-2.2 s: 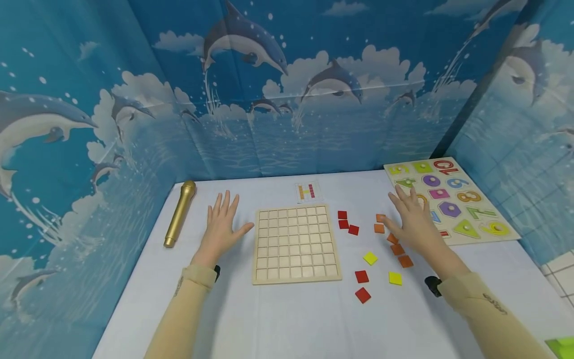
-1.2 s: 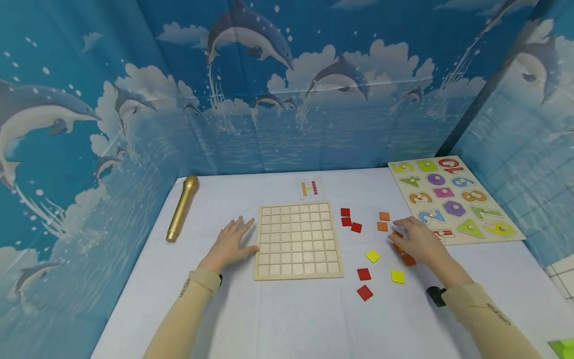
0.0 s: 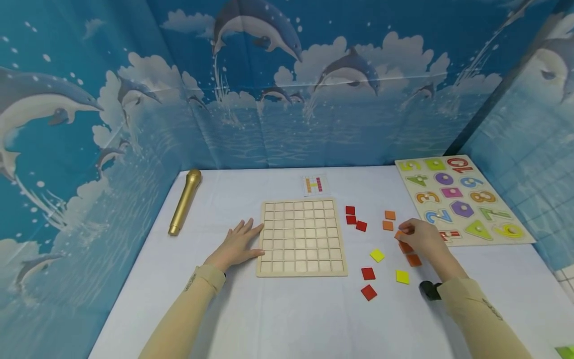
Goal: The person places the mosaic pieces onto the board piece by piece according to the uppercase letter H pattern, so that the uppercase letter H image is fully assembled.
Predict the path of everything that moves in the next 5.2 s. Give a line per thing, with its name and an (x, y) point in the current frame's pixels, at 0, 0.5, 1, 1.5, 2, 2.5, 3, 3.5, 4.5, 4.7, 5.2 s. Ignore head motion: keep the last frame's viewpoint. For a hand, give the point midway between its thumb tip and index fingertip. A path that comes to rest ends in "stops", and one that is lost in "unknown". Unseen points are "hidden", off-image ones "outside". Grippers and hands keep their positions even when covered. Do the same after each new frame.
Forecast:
orange square tile: (400, 235) (400, 235) (389, 226) (310, 217) (284, 209) (281, 214) stops
right hand: (408, 235) (408, 235) (394, 225) (320, 216) (294, 209) (289, 212) (287, 215) (306, 209) (410, 232) (414, 237) (412, 242)

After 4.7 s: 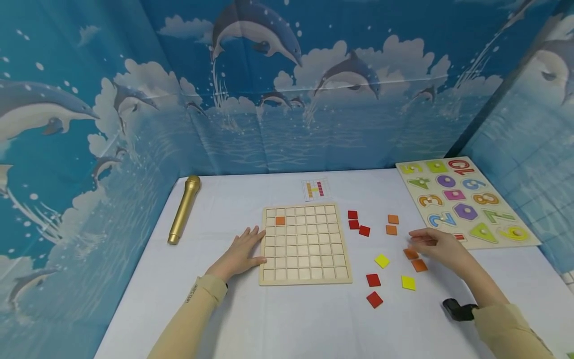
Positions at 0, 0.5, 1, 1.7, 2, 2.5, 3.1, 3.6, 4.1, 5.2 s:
orange square tile: (411, 253) (410, 253) (410, 253) (410, 252) (396, 242) (342, 227) (284, 225) (280, 229) stops
right hand: (416, 240) (415, 246) (415, 251) (415, 250) (400, 243) (347, 226) (295, 224) (289, 228) (288, 230) (390, 235)

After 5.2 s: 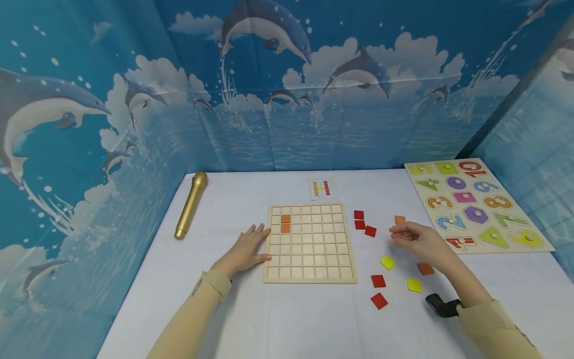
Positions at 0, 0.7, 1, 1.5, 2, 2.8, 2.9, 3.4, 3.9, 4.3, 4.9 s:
orange square tile: (426, 268) (426, 268) (426, 268) (426, 269) (431, 271) (377, 240) (361, 239) (305, 232) (288, 232) (286, 237) (286, 238)
right hand: (397, 236) (429, 252) (430, 256) (431, 264) (434, 272) (380, 241) (365, 239) (309, 234) (295, 235) (295, 237) (302, 234)

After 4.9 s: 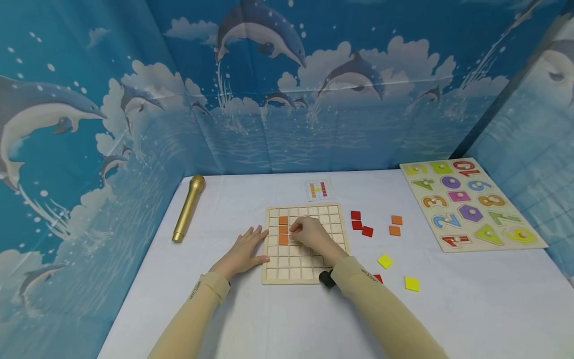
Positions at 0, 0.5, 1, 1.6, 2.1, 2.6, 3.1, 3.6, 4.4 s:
orange square tile: (395, 230) (395, 230) (395, 230) (394, 230) (394, 231) (396, 231) (397, 229) (344, 228) (290, 246)
right hand: (300, 235) (361, 219) (401, 221) (402, 223) (401, 228) (402, 232) (399, 231) (349, 228) (298, 244)

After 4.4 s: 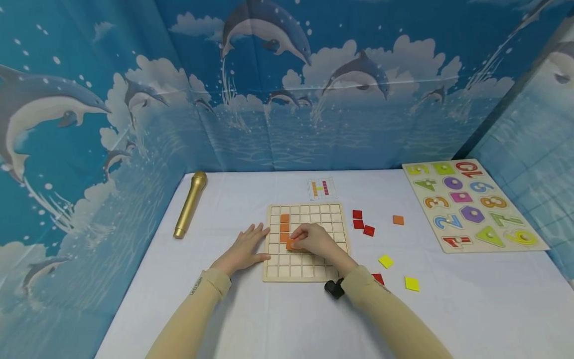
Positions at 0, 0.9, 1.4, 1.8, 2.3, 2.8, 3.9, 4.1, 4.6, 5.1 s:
orange square tile: (398, 219) (398, 219) (398, 219) (398, 219) (398, 219) (398, 219) (400, 220) (401, 221) (383, 222) (320, 238)
right hand: (300, 243) (294, 247) (306, 242) (353, 226) (389, 215) (403, 211) (405, 221) (406, 222) (384, 223) (325, 240)

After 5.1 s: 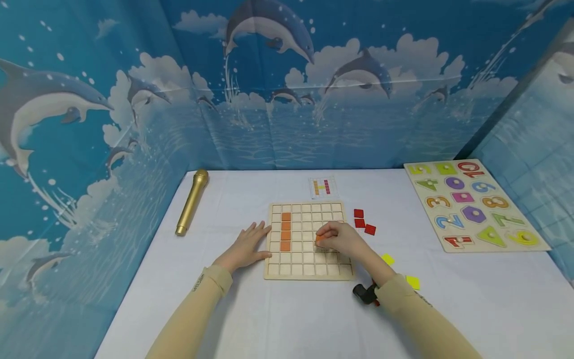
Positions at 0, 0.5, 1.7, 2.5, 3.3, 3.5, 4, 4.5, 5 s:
orange square tile: (322, 237) (294, 251) (285, 256) stops
right hand: (326, 239) (299, 251) (294, 256) (327, 249) (392, 249) (395, 250) (396, 253) stops

